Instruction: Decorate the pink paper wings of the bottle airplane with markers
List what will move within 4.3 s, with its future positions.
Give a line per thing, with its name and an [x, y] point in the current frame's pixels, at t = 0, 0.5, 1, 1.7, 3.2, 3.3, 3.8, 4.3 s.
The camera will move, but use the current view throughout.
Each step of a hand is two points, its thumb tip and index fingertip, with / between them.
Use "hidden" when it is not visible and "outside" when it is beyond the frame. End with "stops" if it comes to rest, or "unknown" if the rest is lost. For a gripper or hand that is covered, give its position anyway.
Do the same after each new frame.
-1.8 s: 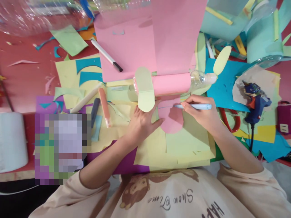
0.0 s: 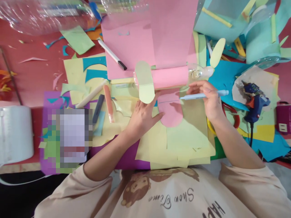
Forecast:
light blue marker: [205, 95] [202, 100] [200, 103] [195, 111] [184, 127] [184, 127] [186, 128] [193, 103]
right hand: [204, 85]/[190, 90] [188, 100]/[190, 102] [186, 102]/[190, 106] [181, 110]/[186, 114] [173, 126]/[174, 128] [173, 126]/[173, 128] [174, 129]/[171, 127] [183, 104]/[178, 100]

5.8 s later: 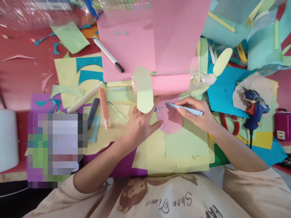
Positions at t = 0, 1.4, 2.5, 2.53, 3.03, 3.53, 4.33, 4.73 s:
light blue marker: [186, 109] [184, 118] [183, 124] [183, 124] [184, 126] [185, 119] [186, 107] [187, 109]
right hand: [177, 110]/[176, 109] [176, 118]/[174, 118] [175, 126]/[173, 128] [175, 126]/[173, 128] [175, 128]/[175, 130] unknown

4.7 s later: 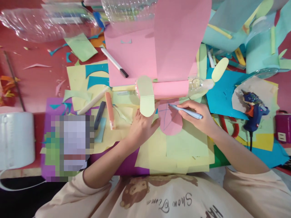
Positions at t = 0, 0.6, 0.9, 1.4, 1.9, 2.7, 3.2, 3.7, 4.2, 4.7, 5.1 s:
light blue marker: [186, 111] [191, 116] [194, 118] [195, 121] [196, 115] [178, 117] [184, 120] [191, 121] [195, 121] [195, 121] [197, 113]
right hand: [179, 113]/[177, 110] [183, 116]/[186, 120] [187, 117]/[192, 123] [188, 120]/[194, 126] [193, 106]/[185, 116] [172, 120]/[166, 118] [177, 121]/[173, 122] [184, 120]/[185, 127] [189, 120]/[193, 127] [189, 120]/[194, 128] [197, 106]/[185, 108]

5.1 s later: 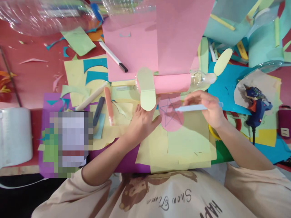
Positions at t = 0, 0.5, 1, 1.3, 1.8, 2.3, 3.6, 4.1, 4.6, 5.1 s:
light blue marker: [199, 107] [196, 108] [187, 111] [187, 111] [188, 111] [187, 115] [187, 114] [186, 118] [187, 118] [188, 112]
bottle airplane with pink paper wings: [173, 83] [172, 76] stops
right hand: [198, 100]/[186, 103] [208, 93]/[183, 98] [178, 111]/[175, 110] [179, 111]/[176, 111] [179, 111]/[178, 114] [178, 115]/[180, 119] [179, 114]/[180, 119] [178, 117]/[180, 123] [179, 117]/[181, 123] [180, 110]/[179, 115]

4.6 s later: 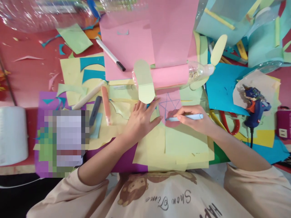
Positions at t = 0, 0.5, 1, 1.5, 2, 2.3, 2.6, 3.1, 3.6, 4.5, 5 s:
light blue marker: [185, 118] [186, 112] [186, 115] [186, 113] [185, 119] [185, 118] [186, 115] [186, 112] [186, 116] [187, 112] [187, 115]
right hand: [177, 118]/[179, 123] [178, 111]/[177, 115] [178, 115]/[180, 120] [178, 113]/[178, 118] [176, 119]/[176, 123] [177, 119]/[177, 123] [178, 115]/[179, 120] [179, 110]/[178, 116] [178, 116]/[182, 121] [179, 112]/[180, 116] [178, 115]/[180, 121]

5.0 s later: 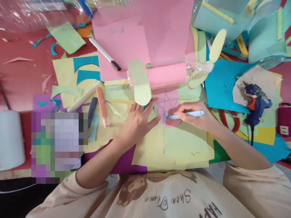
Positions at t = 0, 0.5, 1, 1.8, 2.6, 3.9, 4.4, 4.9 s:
light blue marker: [186, 115] [186, 112] [186, 111] [188, 109] [187, 113] stops
right hand: [176, 115]/[179, 121] [178, 112]/[180, 118] [177, 110]/[177, 115] [179, 107]/[172, 107] [174, 113]/[176, 117] [175, 115]/[178, 120] stops

